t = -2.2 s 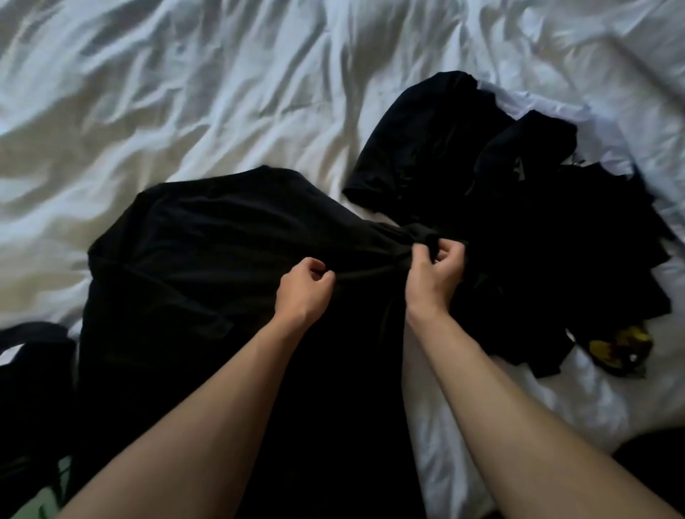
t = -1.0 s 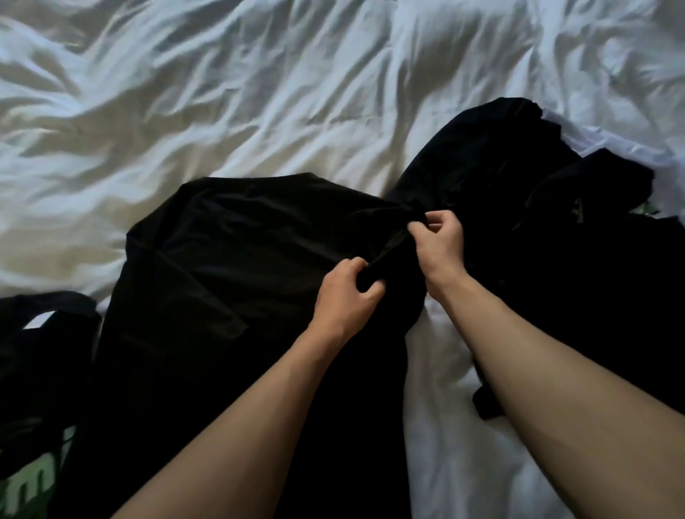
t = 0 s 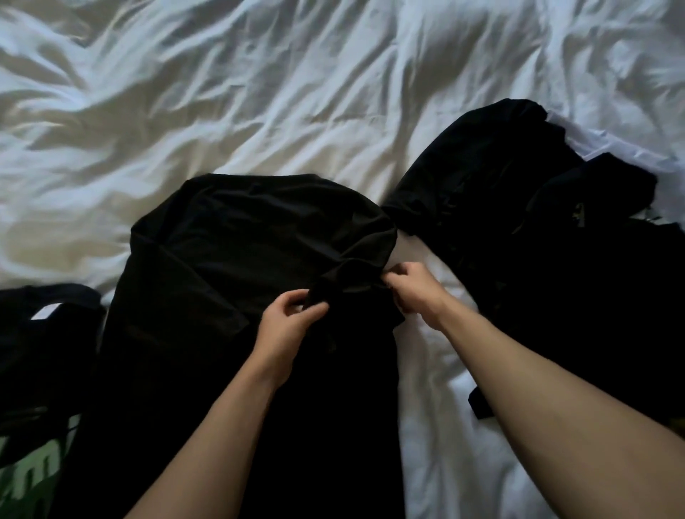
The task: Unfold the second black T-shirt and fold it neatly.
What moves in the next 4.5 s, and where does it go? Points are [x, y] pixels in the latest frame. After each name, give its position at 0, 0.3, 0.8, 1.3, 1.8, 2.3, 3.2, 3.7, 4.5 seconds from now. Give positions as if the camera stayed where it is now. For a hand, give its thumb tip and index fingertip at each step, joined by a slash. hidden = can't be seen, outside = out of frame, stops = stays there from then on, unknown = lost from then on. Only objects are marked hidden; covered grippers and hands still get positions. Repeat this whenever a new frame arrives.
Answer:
black T-shirt with SPRING tulip print: [252, 358] [248, 368] [241, 383] [245, 375] [241, 372] [247, 368] [250, 359] [257, 343] [277, 330]
left hand: [325, 306]/[314, 293] [317, 318]/[330, 320] [287, 310]/[285, 316] [278, 316]/[282, 318] [344, 334]/[269, 291] [300, 298]/[284, 278] [283, 299]/[255, 298] [307, 271]/[308, 275] [347, 217]/[356, 213]
right hand: [380, 275]/[385, 286] [359, 259]/[368, 281] [360, 296]/[372, 311] [382, 254]/[395, 272] [364, 249]/[363, 263] [350, 291]/[376, 288] [362, 257]/[375, 256] [401, 233]/[394, 251] [397, 289]/[397, 299]

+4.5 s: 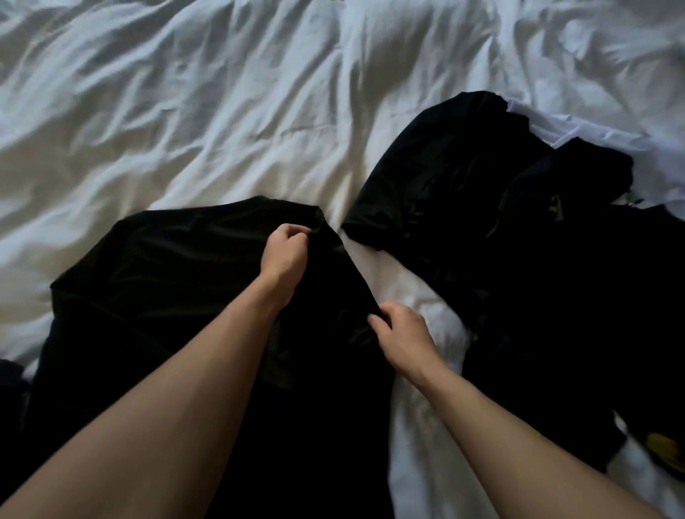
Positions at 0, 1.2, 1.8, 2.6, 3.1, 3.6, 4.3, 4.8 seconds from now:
black T-shirt with SPRING tulip print: [236, 380] [226, 402] [221, 408] [216, 399] [226, 403] [231, 411] [234, 406] [234, 387]
left hand: [305, 239]/[314, 233] [121, 304]/[66, 279] [174, 337]/[171, 333] [207, 333]/[206, 302] [223, 353]/[206, 303] [236, 370]/[230, 323] [158, 307]/[143, 269] [131, 242]/[96, 230]
right hand: [369, 313]/[371, 323] [285, 309]/[312, 266] [247, 355]/[260, 305] [223, 359]/[248, 298] [247, 325]/[271, 284] [257, 364]/[266, 316] [292, 297]/[309, 263] [298, 240]/[321, 196]

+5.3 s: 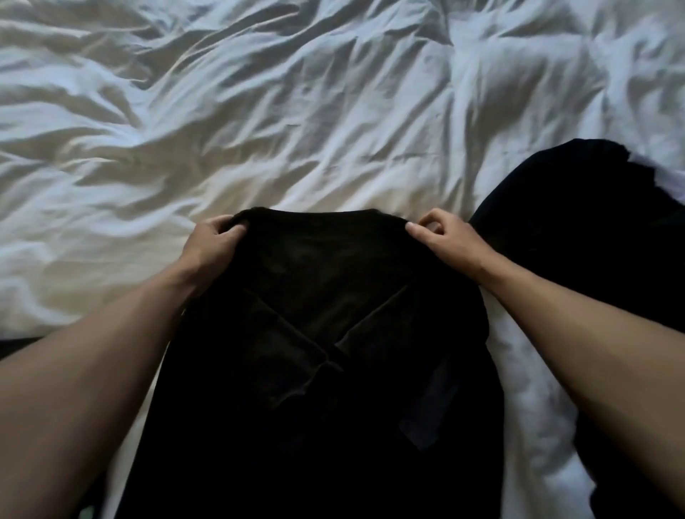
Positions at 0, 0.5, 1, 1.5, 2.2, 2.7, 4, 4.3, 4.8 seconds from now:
black T-shirt with SPRING tulip print: [326, 385] [328, 387] [325, 400] outside outside outside outside outside outside
left hand: [246, 224]/[255, 223] [258, 214]/[252, 227] [231, 228]/[241, 232] [176, 293]/[197, 309] outside outside [110, 462]/[110, 445] [158, 505]/[143, 516] outside
right hand: [407, 224]/[414, 231] [397, 226]/[405, 233] [412, 246]/[413, 246] [452, 301]/[461, 326] outside outside [513, 485]/[518, 475] [465, 510]/[480, 474] outside

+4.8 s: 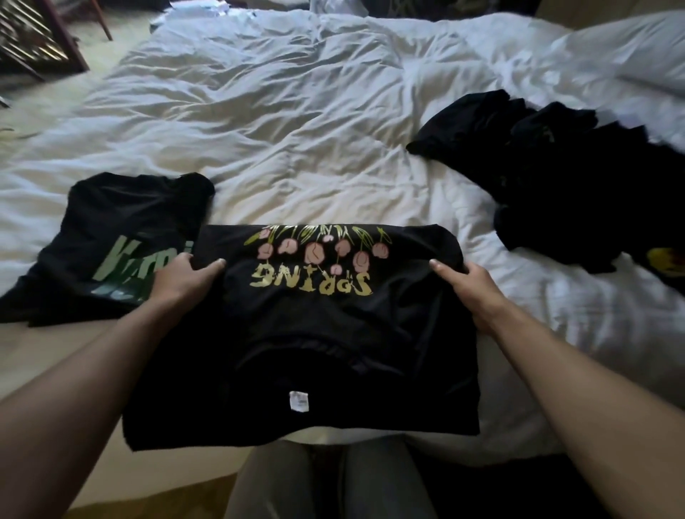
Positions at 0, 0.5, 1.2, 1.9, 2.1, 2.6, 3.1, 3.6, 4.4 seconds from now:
black T-shirt with SPRING tulip print: [316, 332] [316, 333] [314, 343] [317, 339] [317, 345] [314, 348] [314, 349] [319, 341] [318, 342]
left hand: [225, 260]/[205, 270] [196, 298]/[197, 316] [207, 352]/[198, 345] [206, 387]/[199, 371] [196, 382]/[155, 344] [193, 429]/[206, 396] [224, 462]/[214, 432] [270, 325]/[258, 289] [260, 301]/[236, 276]
right hand: [422, 258]/[433, 272] [427, 318]/[441, 316] [425, 361]/[428, 356] [437, 368]/[451, 371] [438, 375]/[467, 345] [406, 420]/[397, 400] [399, 440]/[407, 415] [388, 310]/[404, 270] [425, 328]/[455, 330]

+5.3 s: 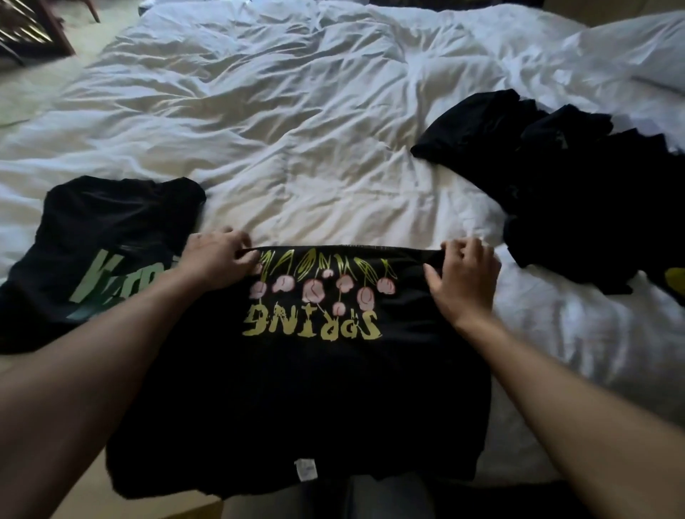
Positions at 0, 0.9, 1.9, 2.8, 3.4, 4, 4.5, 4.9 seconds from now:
black T-shirt with SPRING tulip print: [310, 358] [327, 361] [317, 369] [319, 362] [358, 285] [351, 262] [346, 318] [344, 315]
left hand: [259, 251]/[249, 245] [341, 260]/[335, 258] [350, 236]/[338, 235] [342, 234]/[334, 233] [303, 136]/[297, 144] [240, 277]/[224, 241] [260, 270]/[271, 283] [276, 255]/[282, 259]
right hand: [427, 269]/[446, 256] [323, 434]/[336, 451] [387, 391]/[348, 377] [371, 402]/[364, 397] [474, 232]/[440, 235] [442, 259]/[424, 260] [428, 277]/[416, 286] [424, 272]/[417, 262]

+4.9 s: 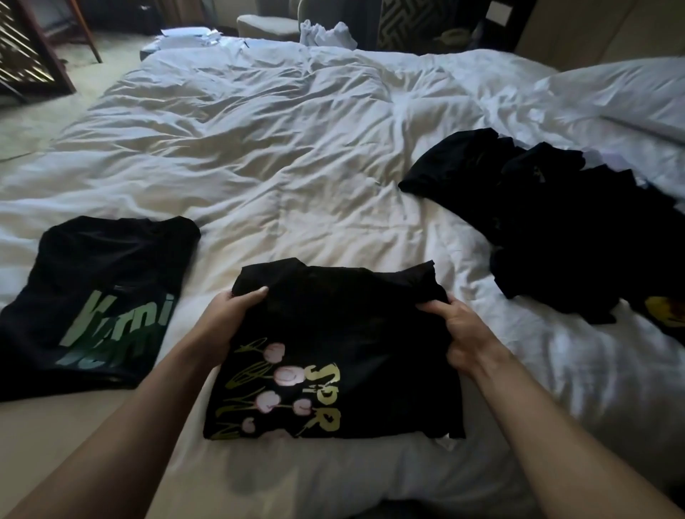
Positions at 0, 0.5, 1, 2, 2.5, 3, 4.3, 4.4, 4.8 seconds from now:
black T-shirt with SPRING tulip print: [337, 351] [338, 351] [339, 351] [341, 351] [340, 348] [334, 341] [292, 333] [264, 337] [175, 336]
left hand: [269, 292]/[275, 295] [265, 279]/[269, 272] [237, 281]/[246, 268] [262, 273]/[255, 287] [262, 289]/[263, 291] [268, 293]/[269, 301] [217, 319]/[227, 311] [173, 315]/[195, 315] [67, 313]/[84, 315]
right hand: [414, 306]/[407, 295] [410, 291]/[425, 264] [429, 291]/[434, 288] [412, 284]/[422, 293] [407, 280]/[408, 273] [392, 266]/[393, 260] [370, 240]/[375, 232] [336, 227]/[343, 219] [202, 208]/[202, 200]

